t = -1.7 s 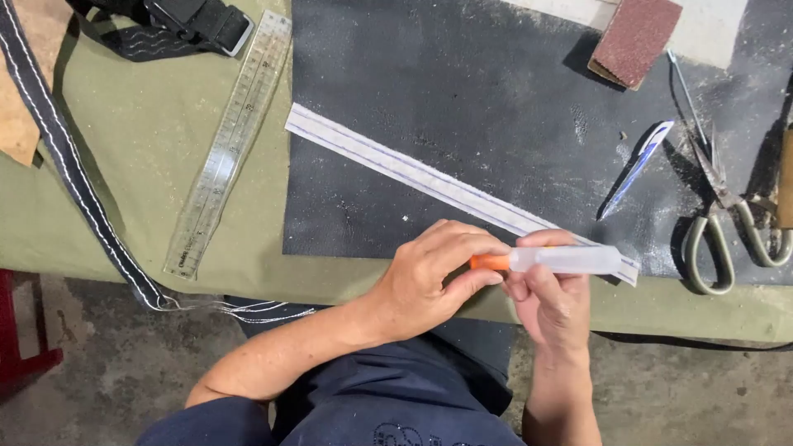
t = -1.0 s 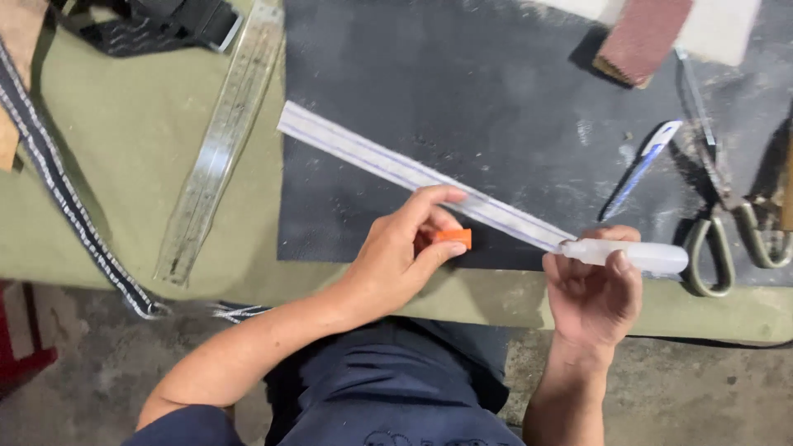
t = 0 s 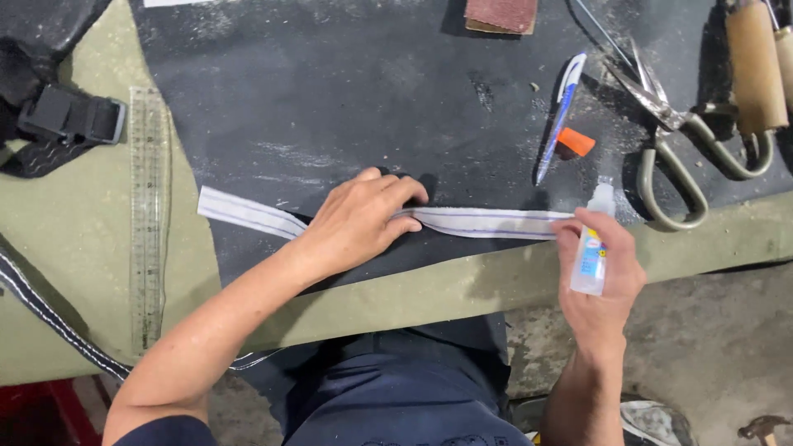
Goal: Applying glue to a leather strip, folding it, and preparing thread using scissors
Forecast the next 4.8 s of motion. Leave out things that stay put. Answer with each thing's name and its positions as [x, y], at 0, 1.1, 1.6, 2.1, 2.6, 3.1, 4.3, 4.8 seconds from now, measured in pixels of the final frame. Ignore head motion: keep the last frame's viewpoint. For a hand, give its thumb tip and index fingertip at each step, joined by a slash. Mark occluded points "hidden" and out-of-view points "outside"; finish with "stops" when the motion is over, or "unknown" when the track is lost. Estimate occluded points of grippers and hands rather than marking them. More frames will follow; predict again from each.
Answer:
translucent glue bottle: [593, 242] [495, 171] [490, 172] [484, 176] [482, 174] [485, 174] [514, 169] [456, 175]
white leather strip with blue lines: [403, 217] [293, 217] [290, 216] [292, 216] [291, 217] [291, 217] [287, 215] [285, 213]
left hand: [415, 225]/[417, 202] [401, 176]/[406, 153] [392, 163]/[407, 141] [387, 176]/[409, 138] [384, 180]/[407, 137] [383, 182]/[407, 137] [385, 182]/[415, 149] [374, 191]/[414, 146]
right hand: [567, 231]/[583, 217] [461, 153]/[479, 165] [460, 157]/[472, 166] [451, 161]/[466, 170] [450, 156]/[466, 170] [454, 151]/[473, 170] [496, 189]/[508, 151] [440, 184]/[436, 175]

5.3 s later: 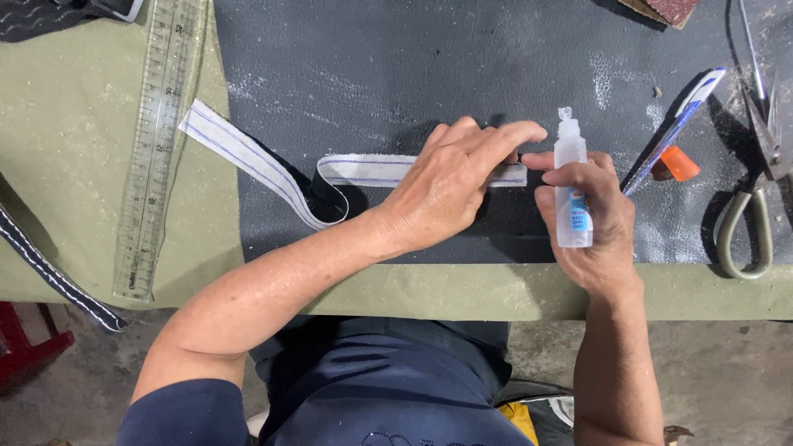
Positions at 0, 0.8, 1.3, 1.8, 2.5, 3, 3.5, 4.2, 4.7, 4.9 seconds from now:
translucent glue bottle: [572, 182] [552, 214] [550, 215] [558, 213] [604, 213] [612, 203] [566, 193] [545, 219] [569, 209] [555, 215]
left hand: [461, 174]/[540, 136] [472, 179]/[531, 164] [483, 194]/[529, 167] [499, 219]/[521, 187] [499, 205]/[538, 177] [499, 175]/[537, 146] [498, 174]/[531, 159] [487, 178]/[523, 177] [461, 164]/[525, 162] [466, 155]/[522, 168]
right hand: [543, 187]/[554, 179] [534, 211]/[533, 209] [533, 216]/[533, 211] [541, 211]/[539, 211] [568, 217]/[587, 211] [560, 209]/[597, 198] [535, 196]/[544, 189] [531, 222]/[521, 214] [546, 217]/[550, 212] [536, 229]/[530, 223]

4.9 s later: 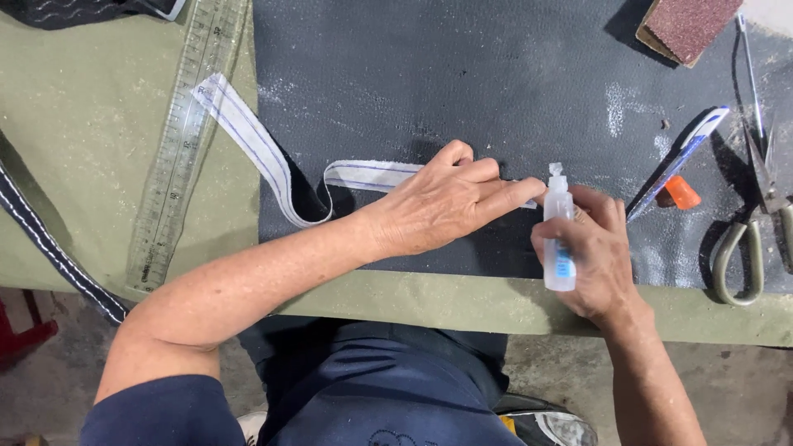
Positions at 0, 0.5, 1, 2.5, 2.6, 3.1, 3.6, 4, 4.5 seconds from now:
translucent glue bottle: [559, 232] [557, 235] [592, 220] [586, 207] [580, 208] [579, 206] [602, 198] [553, 195] [554, 193]
left hand: [482, 169]/[535, 185] [460, 171]/[504, 171] [462, 183]/[485, 165] [463, 183]/[475, 163] [450, 173]/[475, 163] [462, 182]/[471, 169] [464, 181]/[485, 167] [476, 189]/[503, 175] [481, 187]/[506, 180]
right hand: [540, 244]/[534, 238] [549, 239]/[541, 234] [575, 219]/[573, 195] [565, 186]/[567, 190] [559, 190]/[563, 189] [557, 187]/[562, 190] [566, 198]/[596, 183] [523, 196]/[531, 185] [526, 202]/[534, 184]

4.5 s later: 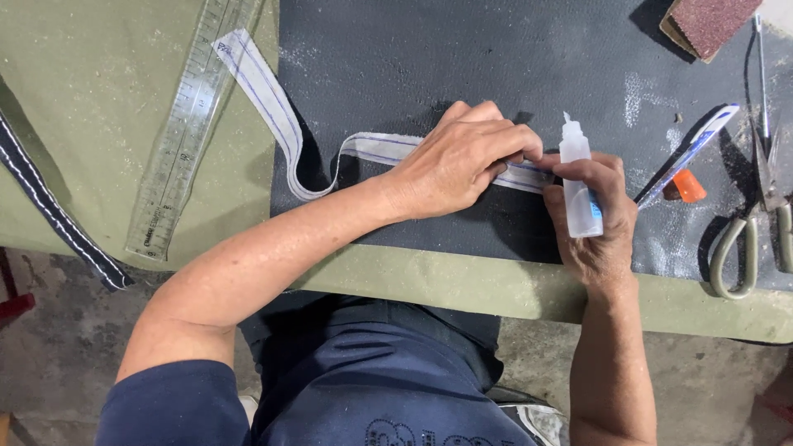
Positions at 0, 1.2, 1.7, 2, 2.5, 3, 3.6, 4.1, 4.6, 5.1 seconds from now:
translucent glue bottle: [579, 178] [567, 199] [565, 201] [569, 205] [581, 207] [585, 208] [702, 215] [605, 204] [664, 210] [659, 205]
white leather strip with blue lines: [368, 147] [368, 146] [373, 148] [377, 148] [387, 147] [388, 146] [387, 147] [389, 149] stops
left hand: [504, 170]/[533, 162] [487, 171]/[529, 169] [508, 184]/[535, 168] [512, 201]/[529, 171] [512, 204]/[553, 180] [510, 220]/[555, 192] [508, 220]/[554, 200] [510, 221]/[552, 202] [515, 218]/[566, 193] [511, 183]/[553, 171]
right hand: [550, 186]/[559, 168] [542, 207]/[552, 189] [539, 209]/[548, 193] [544, 210]/[552, 199] [553, 214]/[561, 198] [552, 214]/[561, 192] [644, 209]/[681, 193] [565, 208]/[572, 202] [589, 205]/[623, 211] [593, 200]/[633, 210]

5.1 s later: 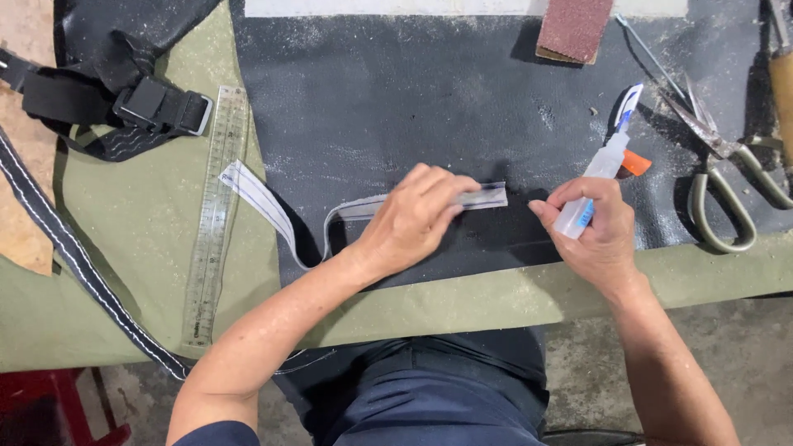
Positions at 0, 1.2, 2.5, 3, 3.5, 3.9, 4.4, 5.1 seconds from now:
translucent glue bottle: [591, 186] [517, 204] [511, 208] [519, 204] [544, 202] [537, 199] [609, 196] [511, 214]
left hand: [457, 207]/[481, 186] [455, 212]/[461, 162] [454, 216]/[457, 176] [453, 216]/[458, 174] [444, 212]/[459, 181] [437, 206]/[461, 184] [432, 204]/[469, 186] [435, 198]/[469, 179]
right hand: [538, 199]/[571, 197] [503, 194]/[519, 190] [502, 203]/[516, 201] [510, 194]/[524, 201] [536, 188]/[550, 196] [526, 189]/[538, 193] [580, 179]/[594, 179] [495, 204]/[505, 196]

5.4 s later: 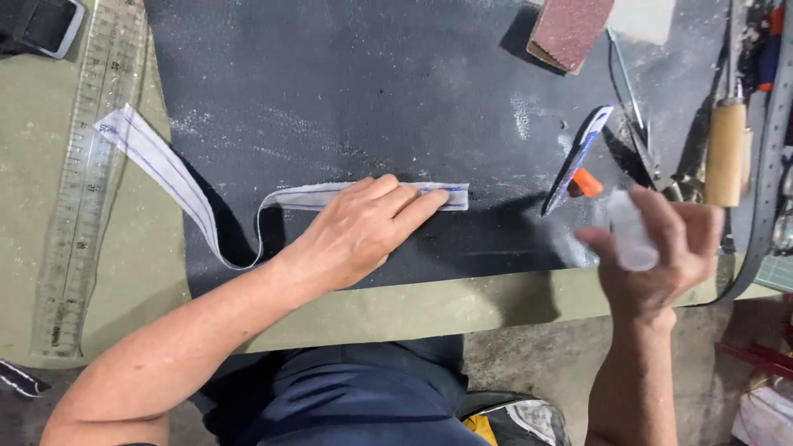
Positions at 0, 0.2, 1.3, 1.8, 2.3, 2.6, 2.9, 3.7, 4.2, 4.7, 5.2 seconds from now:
translucent glue bottle: [631, 230] [694, 190] [666, 257] [662, 230] [657, 201] [654, 184] hidden hidden hidden hidden hidden
orange bottle cap: [587, 183] [587, 183] [597, 222] hidden hidden hidden hidden hidden hidden hidden hidden
white leather strip with blue lines: [292, 198] [290, 198] [302, 196] [302, 196] [300, 195] [298, 202] [302, 210] stops
left hand: [396, 200]/[437, 194] [397, 202]/[439, 194] [563, 209]/[641, 213] [484, 180]/[562, 174] [403, 201]/[435, 198] [414, 201]/[443, 202] [391, 198]/[431, 187] [421, 184]/[447, 169] [423, 190]/[440, 162] [424, 182]/[474, 168] [413, 184]/[468, 167]
right hand: [585, 231]/[639, 185] [662, 176]/[688, 178] [658, 244]/[656, 242] [506, 132]/[555, 131] unknown

